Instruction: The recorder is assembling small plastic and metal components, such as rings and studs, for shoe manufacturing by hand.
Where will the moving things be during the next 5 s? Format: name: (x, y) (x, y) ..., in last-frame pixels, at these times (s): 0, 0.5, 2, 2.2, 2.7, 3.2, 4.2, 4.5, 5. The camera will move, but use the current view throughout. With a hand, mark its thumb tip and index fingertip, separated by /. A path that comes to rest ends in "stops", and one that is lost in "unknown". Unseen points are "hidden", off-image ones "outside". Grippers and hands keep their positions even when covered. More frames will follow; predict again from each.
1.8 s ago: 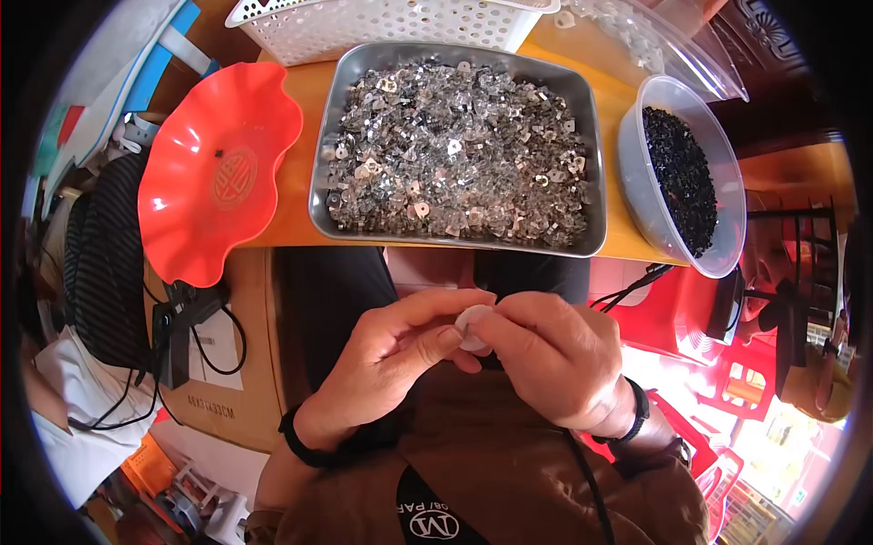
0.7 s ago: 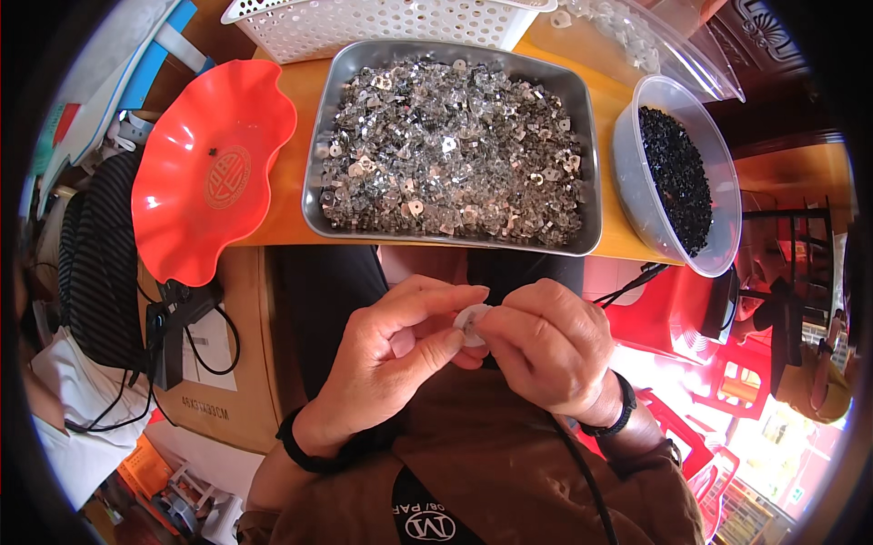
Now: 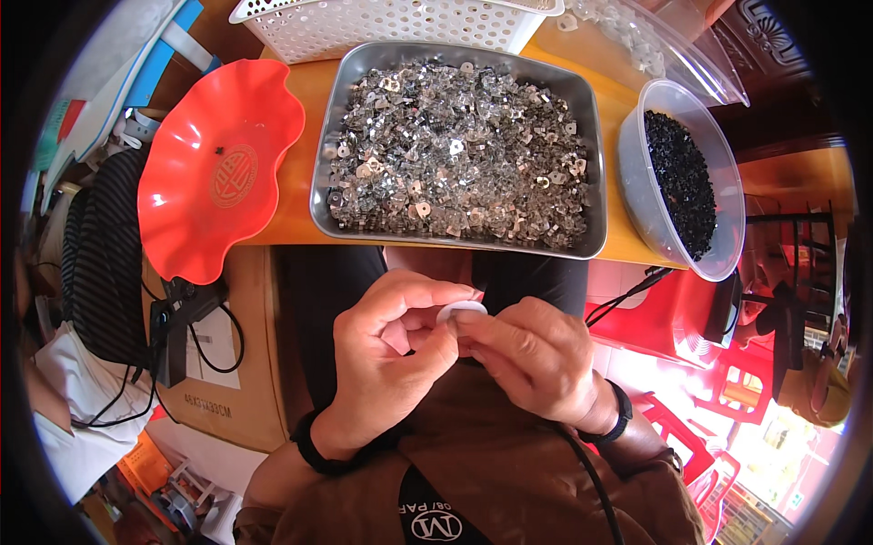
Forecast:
round white plastic piece with metal insert: (461, 316) (447, 308) (468, 307) (453, 316) (439, 314) (444, 309) (479, 367) (466, 363) (456, 357)
left hand: (455, 320)/(464, 292) (446, 309)/(452, 282) (454, 319)/(471, 280) (446, 318)/(458, 291) (440, 311)/(442, 298) (441, 313)/(446, 277) (504, 353)/(504, 347) (495, 351)/(492, 343) (484, 352)/(484, 336)
right hand: (478, 342)/(469, 316) (498, 315)/(503, 281) (483, 318)/(493, 295) (471, 334)/(479, 309) (708, 205)/(710, 193) (667, 206)/(664, 197) (528, 334)/(538, 326) (518, 340)/(522, 330) (506, 347)/(514, 328)

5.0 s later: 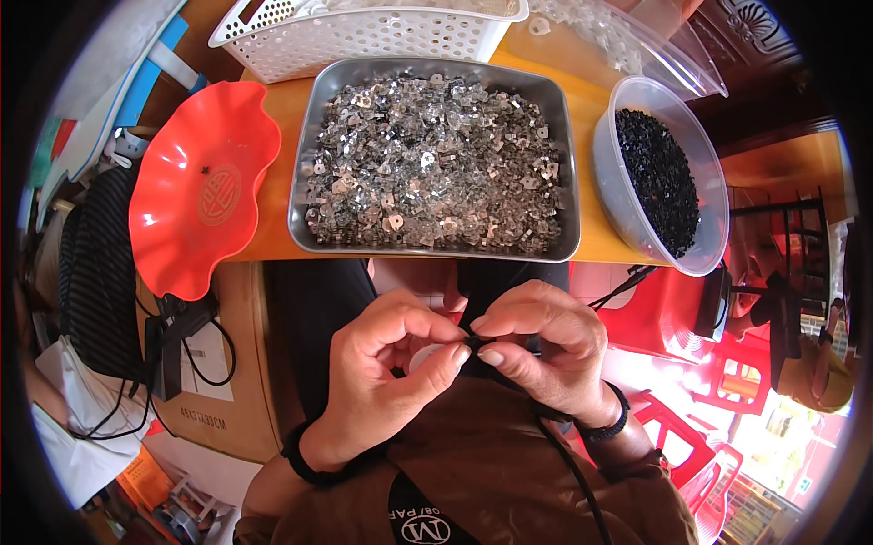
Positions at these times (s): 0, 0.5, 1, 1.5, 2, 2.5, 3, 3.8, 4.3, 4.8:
round white plastic piece with metal insert: (431, 362) (441, 364) (439, 365) (428, 359) (443, 371) (439, 370) (324, 335) (343, 349) (309, 343) (291, 329)
left hand: (459, 357)/(457, 341) (466, 355)/(471, 337) (468, 363)/(474, 341) (447, 341)/(447, 331) (461, 355)/(462, 347) (465, 359)/(470, 348) (333, 316)/(331, 306) (362, 354)/(370, 339) (319, 334)/(318, 325) (298, 314)/(302, 306)
right hand: (479, 351)/(487, 332) (491, 348)/(492, 339) (487, 347)/(488, 348) (467, 344)/(466, 323) (475, 349)/(470, 346) (484, 352)/(476, 351) (582, 315)/(564, 313) (482, 350)/(469, 343) (477, 326)/(471, 317) (416, 311)/(414, 304)

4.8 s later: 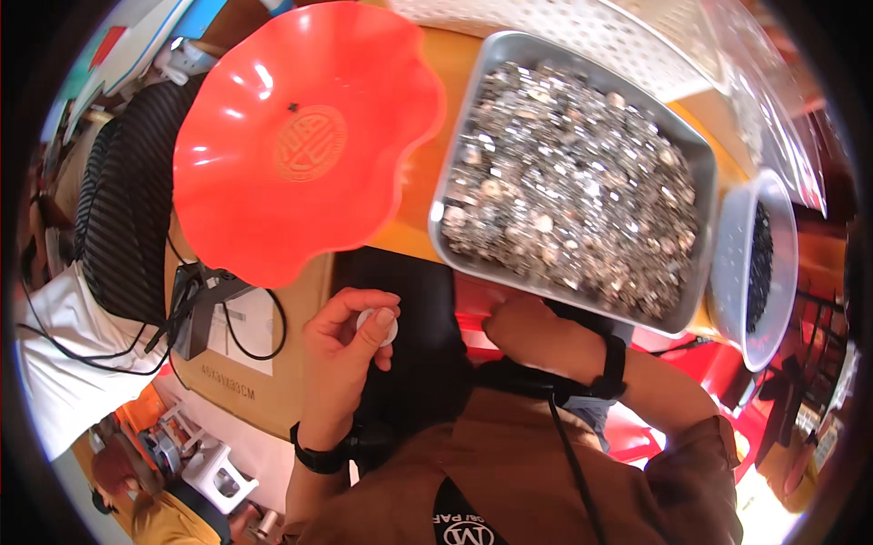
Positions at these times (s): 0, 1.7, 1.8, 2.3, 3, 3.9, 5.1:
round white plastic piece with metal insert: (378, 326) hidden hidden hidden (362, 356) (501, 436) (549, 473)
small black plastic clip: hidden hidden hidden hidden hidden (579, 443) (605, 447)
left hand: (391, 312)/(395, 301) (383, 352)/(371, 353) (385, 348)/(372, 346) (330, 355)/(323, 353) (375, 336)/(375, 334) (528, 431)/(530, 408) (587, 448)/(609, 449)
right hand: (493, 315)/(491, 307) (466, 378)/(465, 378) (452, 368)/(452, 367) (374, 330)/(374, 330) (429, 333)/(432, 330) (583, 450)/(583, 430) (612, 452)/(617, 436)

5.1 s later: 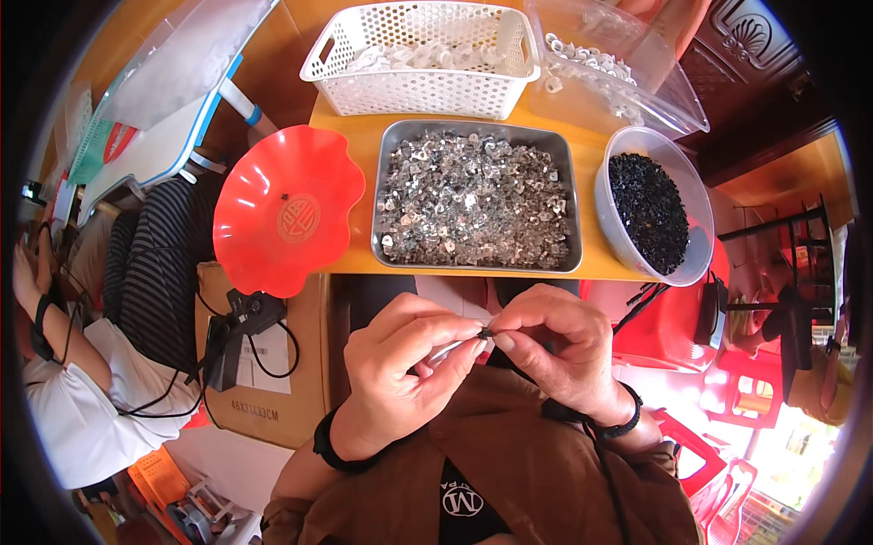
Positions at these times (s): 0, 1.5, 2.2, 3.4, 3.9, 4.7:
round white plastic piece with metal insert: (447, 352) (452, 334) (470, 309) (490, 322) (497, 313) (500, 317)
small black plastic clip: (486, 332) (488, 319) (497, 306) (500, 308) (505, 302) (512, 307)
left hand: (474, 337)/(475, 322) (477, 326)/(483, 316) (481, 329)/(482, 289) (488, 342)/(484, 305) (497, 334)/(493, 295) (501, 340)/(494, 300)
right hand: (499, 340)/(498, 328) (496, 318)/(487, 312) (511, 299)/(503, 305) (516, 316)/(525, 306) (525, 323)/(525, 297) (534, 321)/(534, 303)

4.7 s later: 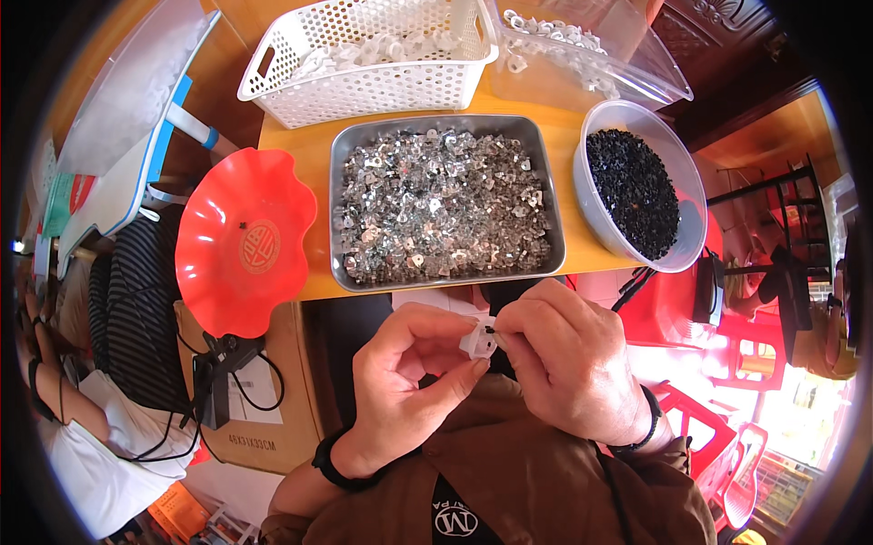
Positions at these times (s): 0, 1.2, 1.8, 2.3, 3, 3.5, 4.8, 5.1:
round white plastic piece with metal insert: (479, 341) (478, 334) (480, 331) (464, 315) (474, 335) (479, 344) (476, 326) (483, 327)
small black plastic clip: (490, 330) (498, 333) (487, 320) (468, 307) (473, 333) hidden hidden hidden
left hand: (482, 365)/(469, 323) (477, 361)/(467, 313) (480, 355)/(472, 314) (469, 335)/(458, 297) (460, 342)/(457, 323) (467, 351)/(466, 338) (463, 333)/(464, 320) (469, 340)/(467, 328)
right hand: (516, 340)/(514, 324) (517, 332)/(520, 325) (509, 337)/(510, 317) (483, 322)/(490, 297) (486, 335)/(488, 317) (490, 341)/(492, 330) (479, 325)/(481, 301) (488, 327)/(496, 315)

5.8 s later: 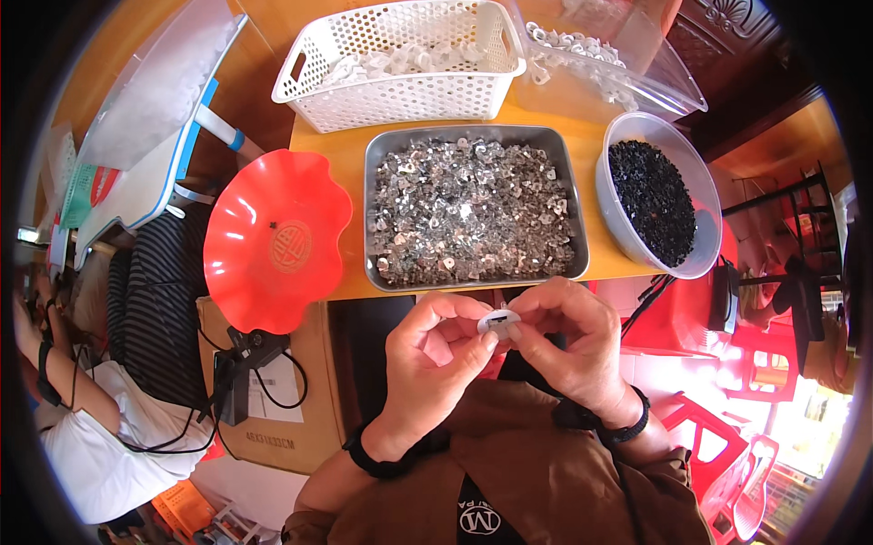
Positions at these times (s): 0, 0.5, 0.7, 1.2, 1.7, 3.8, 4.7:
round white plastic piece with metal insert: (499, 323) (508, 332) (492, 334) (491, 323) (650, 278) hidden hidden
left hand: (492, 337)/(483, 313) (509, 337)/(503, 321) (497, 334)/(490, 319) (487, 337)/(479, 299) (387, 340)/(380, 326) (266, 447)/(268, 455) (416, 358)/(414, 359)
right hand: (513, 330)/(514, 310) (519, 335)/(530, 324) (508, 336)/(516, 326) (508, 325)/(513, 310) (658, 289)/(662, 276) (509, 237)/(474, 213) (306, 227)/(306, 224)

